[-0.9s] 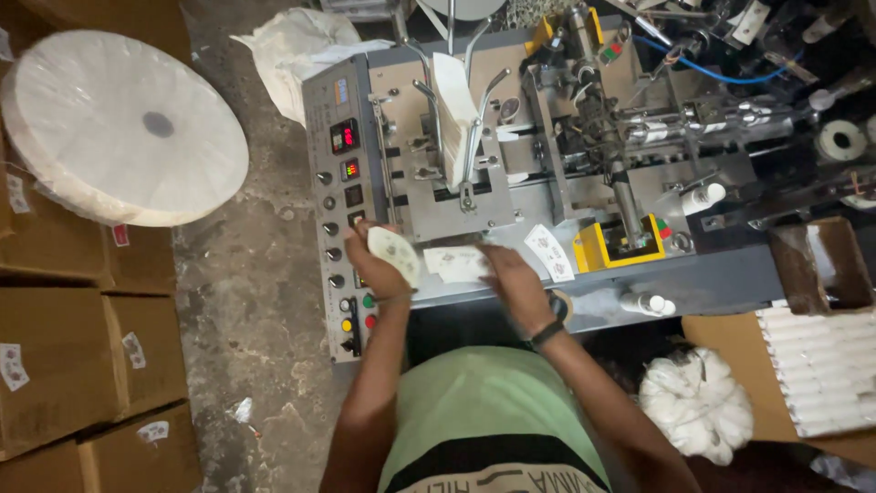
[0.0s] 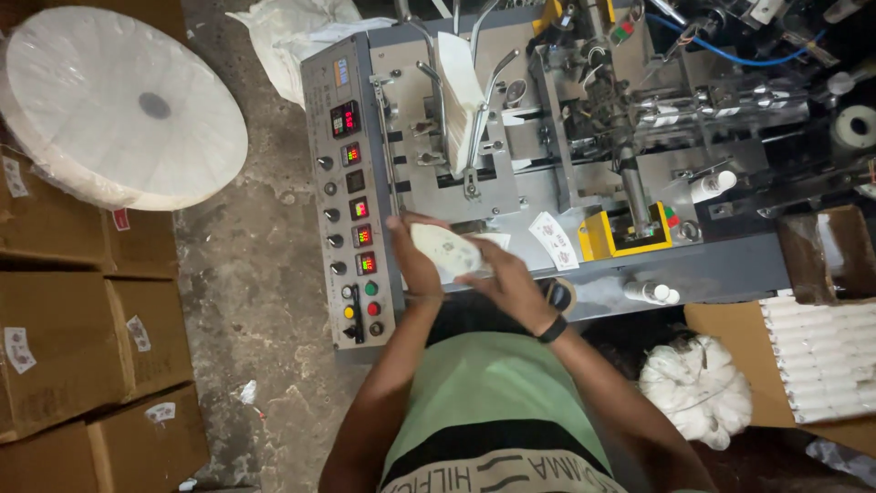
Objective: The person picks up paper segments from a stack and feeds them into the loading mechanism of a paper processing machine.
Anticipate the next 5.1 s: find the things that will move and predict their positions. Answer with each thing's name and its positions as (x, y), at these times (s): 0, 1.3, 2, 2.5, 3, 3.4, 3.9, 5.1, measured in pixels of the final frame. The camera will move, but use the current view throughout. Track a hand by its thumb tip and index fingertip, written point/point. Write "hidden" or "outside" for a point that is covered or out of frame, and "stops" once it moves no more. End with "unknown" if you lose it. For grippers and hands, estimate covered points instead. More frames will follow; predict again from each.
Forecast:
stack of paper cup blanks: (446, 251) (483, 250) (484, 240) (467, 252) (474, 294) (463, 271) (447, 235) (469, 245)
printed paper cup blank: (554, 240) (548, 235) (495, 264) (471, 241) hidden hidden hidden hidden
left hand: (389, 224)/(431, 233) (470, 267)/(474, 249) (494, 268)/(496, 250) (468, 229)/(459, 221) (478, 304)/(458, 303) (473, 287)/(475, 274) (460, 259)/(450, 244) (459, 271)/(434, 229)
right hand: (463, 284)/(471, 237) (540, 249)/(549, 225) (497, 305)/(490, 268) (483, 258)/(497, 253) (471, 275)/(482, 252) (463, 256)/(459, 234) (444, 209)/(437, 204) (484, 267)/(497, 212)

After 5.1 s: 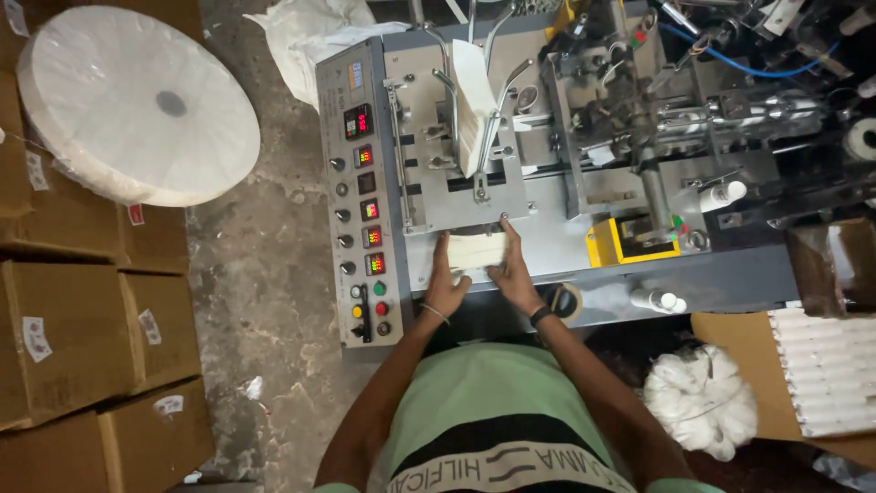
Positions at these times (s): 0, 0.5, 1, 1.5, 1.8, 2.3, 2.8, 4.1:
stack of paper cup blanks: (476, 251) (479, 270) (481, 265) (477, 269) (479, 272) (465, 264) (497, 42) (409, 71)
left hand: (465, 275)/(443, 233) (467, 292)/(463, 250) (472, 284)/(472, 244) (469, 287)/(467, 246) (476, 283)/(466, 248) (464, 282)/(455, 248) (463, 229)/(418, 192) (571, 310)/(558, 313)
right hand: (490, 272)/(505, 218) (495, 286)/(500, 250) (493, 281)/(494, 241) (490, 317)/(481, 267) (489, 298)/(508, 248) (469, 294)/(470, 250) (527, 130)/(505, 99) (719, 296)/(733, 279)

